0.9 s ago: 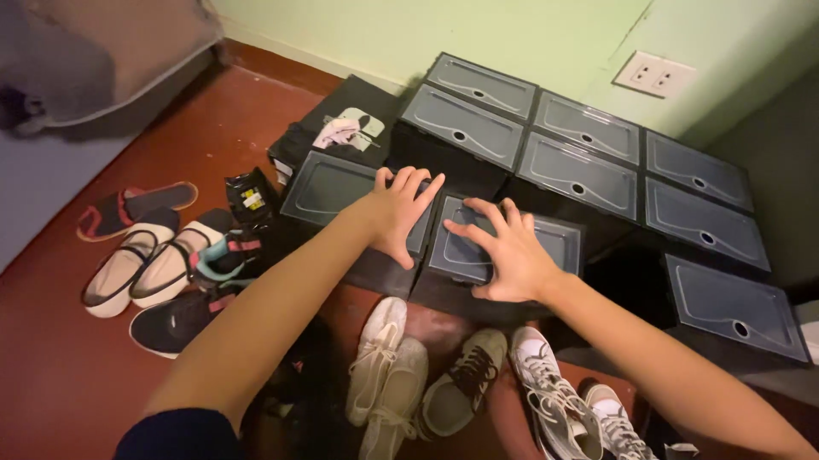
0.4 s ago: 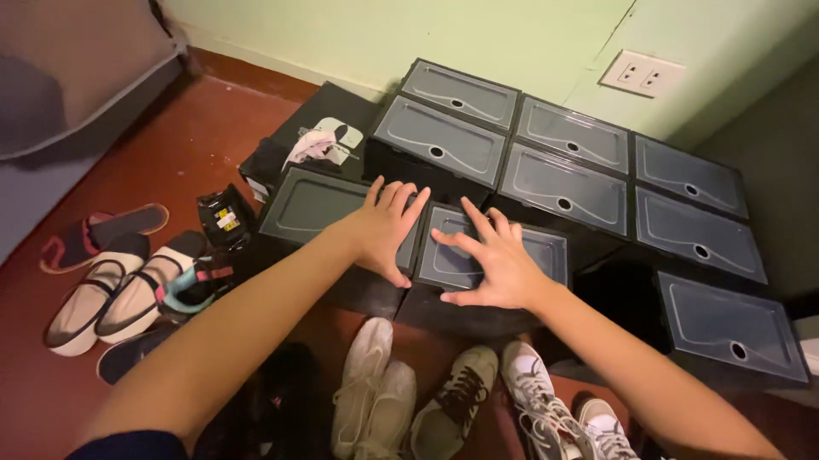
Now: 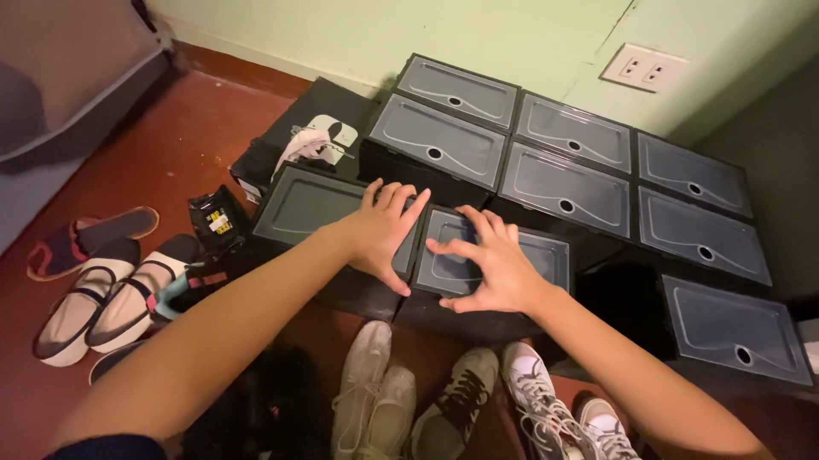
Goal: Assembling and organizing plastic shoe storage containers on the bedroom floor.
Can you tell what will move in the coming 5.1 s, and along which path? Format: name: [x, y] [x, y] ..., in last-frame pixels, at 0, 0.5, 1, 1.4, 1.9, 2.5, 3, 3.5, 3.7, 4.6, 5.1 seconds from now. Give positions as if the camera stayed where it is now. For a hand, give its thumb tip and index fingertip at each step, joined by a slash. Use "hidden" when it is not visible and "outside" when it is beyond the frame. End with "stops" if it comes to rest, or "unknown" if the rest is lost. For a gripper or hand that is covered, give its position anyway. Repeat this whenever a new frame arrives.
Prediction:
black shoe box with clear lid: [490, 273] [487, 271] [485, 272] [484, 271] [484, 265] [484, 266] [486, 266] [488, 284] [494, 297] [514, 298] [522, 293]
black shoe box with clear lid: [719, 337] [719, 337] [719, 337] [719, 337] [719, 337] [719, 337] [719, 337] [719, 337] [710, 357] [687, 356] [718, 356]
left hand: [401, 296]/[423, 191] [399, 307]/[421, 189] [398, 309]/[424, 196] [359, 281]/[404, 196] [371, 284]/[411, 197] [372, 290]/[417, 214] [377, 287]/[418, 212] [435, 315]/[457, 210] [484, 340]/[512, 234] [542, 353]/[585, 256] [561, 347]/[601, 278]
right hand: [449, 310]/[432, 251] [443, 313]/[424, 260] [440, 312]/[425, 258] [433, 310]/[420, 256] [421, 302]/[426, 250] [422, 299]/[428, 254] [426, 291]/[433, 238] [508, 316]/[530, 239] [670, 389]/[661, 293] [613, 389]/[627, 291] [651, 378]/[662, 292]

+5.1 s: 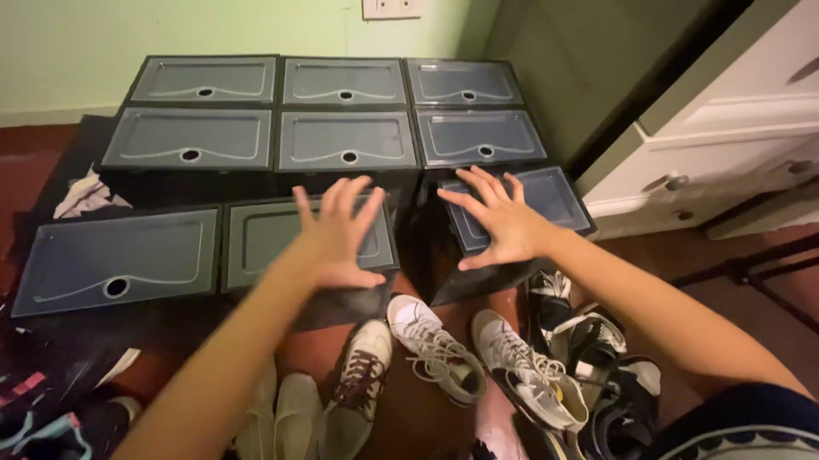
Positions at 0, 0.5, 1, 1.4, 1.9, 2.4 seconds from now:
white high-top sneaker: [436, 349] [440, 349] [458, 422] [452, 415] stops
left hand: [381, 282]/[385, 205] [424, 353]/[433, 313] [437, 397]/[439, 382] [480, 250]/[476, 227] [474, 245]/[468, 238] [490, 252]/[481, 230]
right hand: [466, 272]/[443, 194] [521, 261]/[509, 203] [540, 237]/[530, 222] [534, 250]/[533, 236] [535, 234]/[542, 217] [541, 238]/[545, 217]

